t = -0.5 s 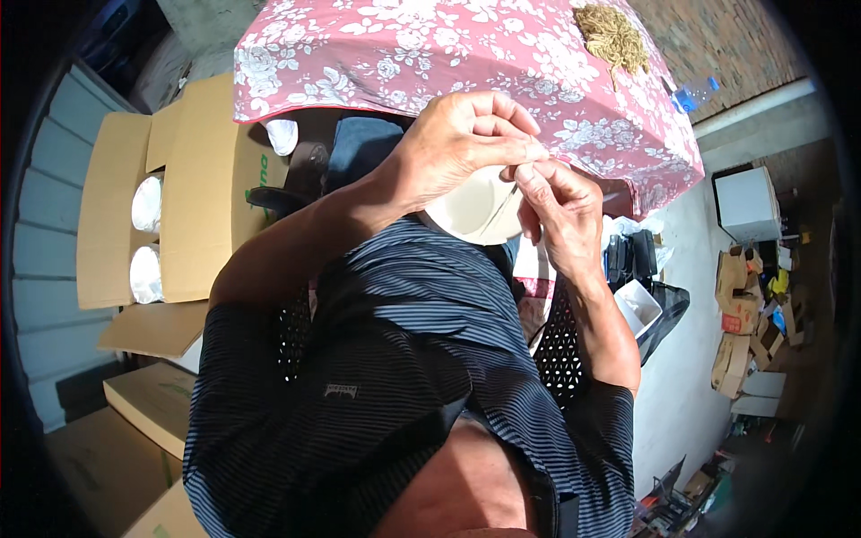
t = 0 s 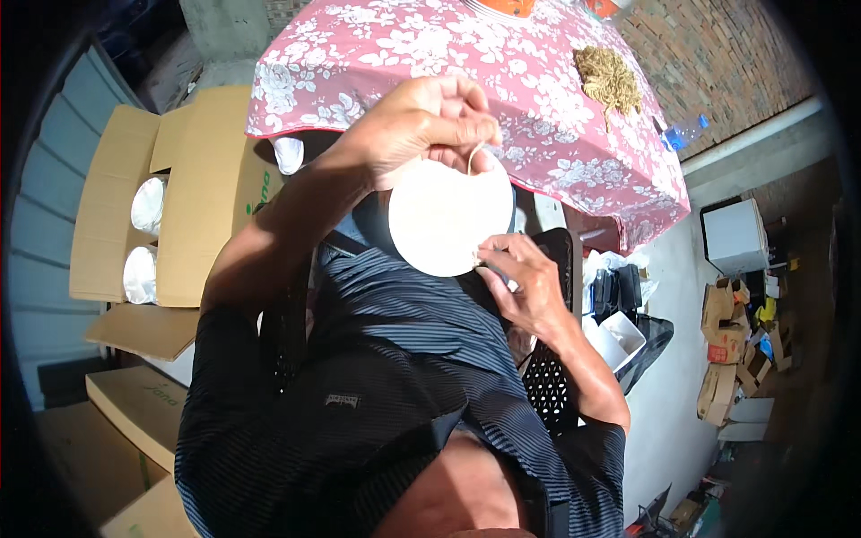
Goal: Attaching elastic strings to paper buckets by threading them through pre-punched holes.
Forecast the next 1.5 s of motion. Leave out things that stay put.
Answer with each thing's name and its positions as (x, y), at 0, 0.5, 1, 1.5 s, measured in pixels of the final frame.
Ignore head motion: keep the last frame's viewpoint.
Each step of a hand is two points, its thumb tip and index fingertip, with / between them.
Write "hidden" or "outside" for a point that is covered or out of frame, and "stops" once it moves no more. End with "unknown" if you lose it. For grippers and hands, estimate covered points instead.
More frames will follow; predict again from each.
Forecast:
orange paper bucket: (451, 213) (369, 229) (442, 124) outside
tan elastic string: (474, 153) (444, 162) (438, 118) hidden
left hand: (488, 123)/(486, 111) (475, 105)/(480, 99) (420, 154)/(437, 109) (441, 24)/(468, 1)
right hand: (491, 268)/(489, 250) (424, 276)/(431, 212) (468, 122)/(505, 100) outside

